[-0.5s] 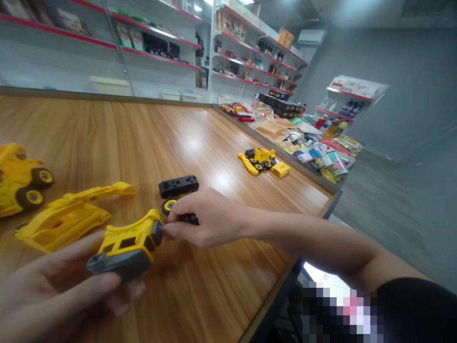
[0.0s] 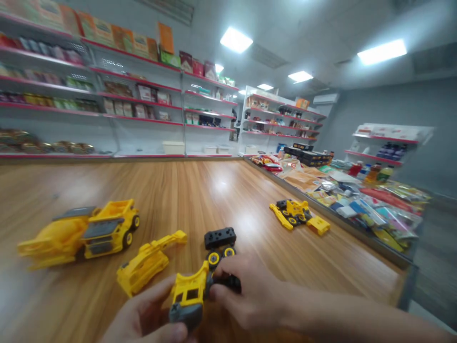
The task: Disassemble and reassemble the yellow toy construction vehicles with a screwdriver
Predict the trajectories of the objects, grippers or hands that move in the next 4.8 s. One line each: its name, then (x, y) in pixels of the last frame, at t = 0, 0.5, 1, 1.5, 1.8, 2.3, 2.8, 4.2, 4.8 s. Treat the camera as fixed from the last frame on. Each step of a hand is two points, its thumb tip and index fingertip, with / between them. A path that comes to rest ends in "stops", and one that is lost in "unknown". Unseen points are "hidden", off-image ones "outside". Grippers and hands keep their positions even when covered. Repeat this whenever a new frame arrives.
yellow toy cab: hidden (192, 289) (191, 294) (185, 307) (180, 297) (178, 284) (179, 287) (181, 295) (181, 292)
black screwdriver: (227, 282) (234, 281) (232, 281) (231, 287) (228, 293) (244, 254) (239, 276) (237, 241) (242, 235)
gray toy cab roof: hidden (189, 314) (189, 317) (184, 332) (176, 322) (168, 306) (168, 308) (161, 302) (161, 295)
small dark gray square plate: (208, 283) (210, 282) (210, 283) (204, 291) (200, 296) (211, 330) (211, 330) (215, 247) (210, 257)
small gray screw: hidden (180, 311) (180, 314) (174, 331) (168, 309) hidden hidden hidden hidden
right hand: (217, 291)/(223, 298) (218, 281)/(222, 301) (215, 289)/(221, 302) (211, 295)/(217, 306) (209, 300)/(211, 305) (231, 257)/(229, 260) (224, 293)/(222, 282) (224, 243)/(223, 246) (235, 236)/(229, 232)

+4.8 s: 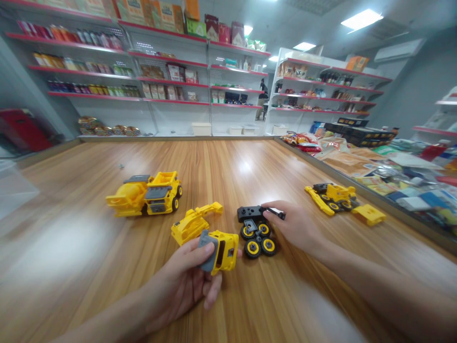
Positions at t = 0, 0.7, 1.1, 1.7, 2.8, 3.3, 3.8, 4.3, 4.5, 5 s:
yellow toy cab: (224, 252) (227, 259) (229, 270) (217, 252) (224, 257) (231, 254) (225, 261) (224, 269) (225, 268) (231, 299)
black screwdriver: (276, 212) (260, 253) (260, 270) (289, 212) (269, 214) (266, 236) (262, 257) (263, 271) (269, 269) (268, 258)
gray toy cab roof: (208, 251) (211, 254) (207, 258) (198, 245) (205, 247) (213, 256) (224, 274) (226, 284) (227, 282) (227, 264)
gray toy cab seat insert: hidden (236, 260) (233, 273) (279, 227) stops
left hand: (214, 245)/(228, 247) (214, 242)/(229, 254) (219, 269)/(235, 263) (215, 259)/(228, 236) (221, 261)/(236, 242) (224, 270)/(236, 249) (231, 280)/(237, 243) (238, 291)/(243, 257) (236, 297)/(240, 252) (231, 276)/(236, 273)
right hand: (268, 212)/(262, 208) (244, 260)/(235, 244) (244, 279)/(232, 265) (281, 217)/(280, 220) (263, 217)/(254, 213) (254, 243)/(245, 233) (254, 259)/(247, 264) (254, 275)/(246, 278) (255, 270)/(264, 286) (257, 259)/(258, 268)

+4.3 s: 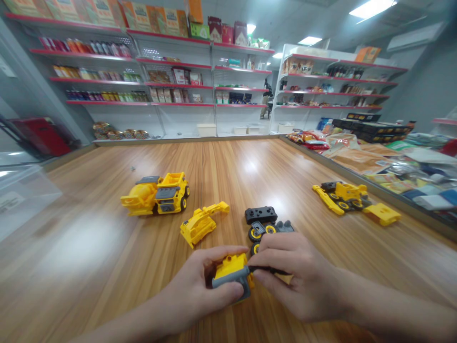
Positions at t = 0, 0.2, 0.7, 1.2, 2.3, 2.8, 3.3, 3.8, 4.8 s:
yellow toy cab: (232, 267) (233, 265) (240, 296) (240, 299) (243, 292) (237, 282) (238, 284) (240, 299) (234, 247)
black screwdriver: (270, 270) (276, 267) (276, 257) (279, 261) (280, 255) (289, 227) (287, 231) (279, 263) (292, 225)
gray toy cab roof: (233, 281) (235, 279) (235, 262) (237, 265) (242, 261) (235, 251) (238, 256) (244, 271) (268, 228)
small gray screw: hidden hidden (251, 254) (253, 256) (256, 252) (269, 225) hidden hidden hidden
left hand: (246, 288)/(250, 255) (244, 294)/(248, 251) (239, 273)/(244, 271) (241, 281)/(245, 273) (241, 274)/(244, 272) (234, 260)/(238, 262) (238, 270)/(240, 265) (248, 295)/(246, 279) (233, 251)/(228, 234)
right hand: (261, 273)/(253, 276) (262, 268)/(272, 284) (264, 258)/(265, 266) (266, 259)/(267, 268) (261, 259)/(259, 261) (276, 228)/(270, 227) (272, 235)/(266, 230) (259, 289)/(255, 272) (280, 235)/(273, 219)

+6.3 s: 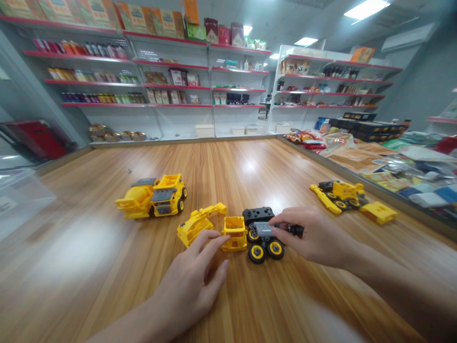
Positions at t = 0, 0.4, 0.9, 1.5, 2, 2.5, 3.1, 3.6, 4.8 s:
black screwdriver: (293, 230) (295, 224) (278, 236) (265, 251) (263, 263) (263, 269) (264, 271) (265, 278) (267, 282)
yellow toy excavator arm with base: (198, 225) (201, 226) (199, 222) (217, 282) (218, 295) (218, 298) (215, 304) (222, 305) (233, 320)
left hand: (222, 263)/(231, 241) (206, 239)/(207, 215) (196, 220)/(192, 215) (225, 248)/(245, 273) (223, 253)/(234, 268) (226, 257)/(242, 264) (224, 262)/(242, 273) (226, 270)/(246, 271) (234, 276)/(243, 273)
right hand: (275, 232)/(272, 231) (281, 226)/(270, 223) (276, 239)/(255, 222) (264, 266)/(253, 246) (262, 275)/(251, 263) (262, 282)/(247, 269) (263, 282)/(249, 273) (259, 281)/(258, 291) (257, 286)/(250, 288)

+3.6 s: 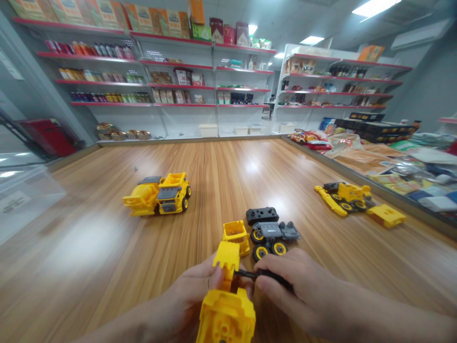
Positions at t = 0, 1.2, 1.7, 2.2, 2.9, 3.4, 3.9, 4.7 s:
black screwdriver: (268, 278) (271, 282) (274, 280) (273, 276) (280, 277) stops
yellow toy excavator arm with base: (226, 303) (239, 315) (239, 311) (239, 310) (242, 311) (245, 310) (247, 310) (246, 306)
left hand: (230, 268)/(250, 270) (238, 275)/(246, 272) (242, 284)/(243, 278) (243, 280)/(247, 272) (244, 282)/(250, 275) (244, 282)/(252, 269) (245, 285)/(253, 272) (243, 281)/(247, 271)

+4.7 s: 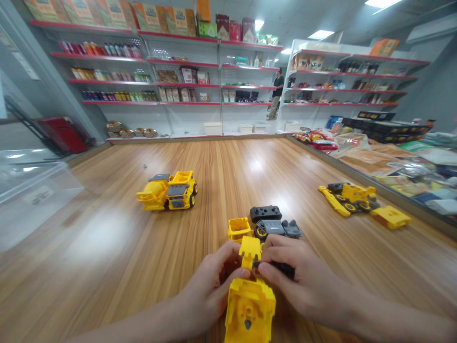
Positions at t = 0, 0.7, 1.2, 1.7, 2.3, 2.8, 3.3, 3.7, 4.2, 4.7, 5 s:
black screwdriver: (282, 270) (283, 273) (284, 273) (283, 272) (281, 269) (280, 265) (291, 225) (290, 220) (292, 232) hidden hidden
yellow toy excavator arm with base: (250, 295) (249, 298) (252, 301) (252, 301) (255, 300) (251, 296) (248, 293) (245, 295) (242, 294) (275, 292) (276, 280)
left hand: (247, 272)/(251, 264) (248, 274)/(250, 265) (250, 279)/(254, 271) (250, 277)/(254, 273) (252, 276)/(253, 273) (247, 271)/(250, 268) (244, 265)/(245, 265) (249, 267)/(246, 270) (249, 267)/(253, 272) (250, 280)/(269, 270) (255, 294)/(273, 266)
right hand: (263, 268)/(265, 282) (262, 270)/(278, 294) (264, 273)/(279, 294) (264, 273)/(267, 281) (257, 269)/(260, 279) (259, 267)/(262, 274) (279, 224)/(278, 225) (279, 218)/(276, 218) (278, 237)/(265, 222) (271, 274)/(271, 272) (278, 266)/(276, 259)

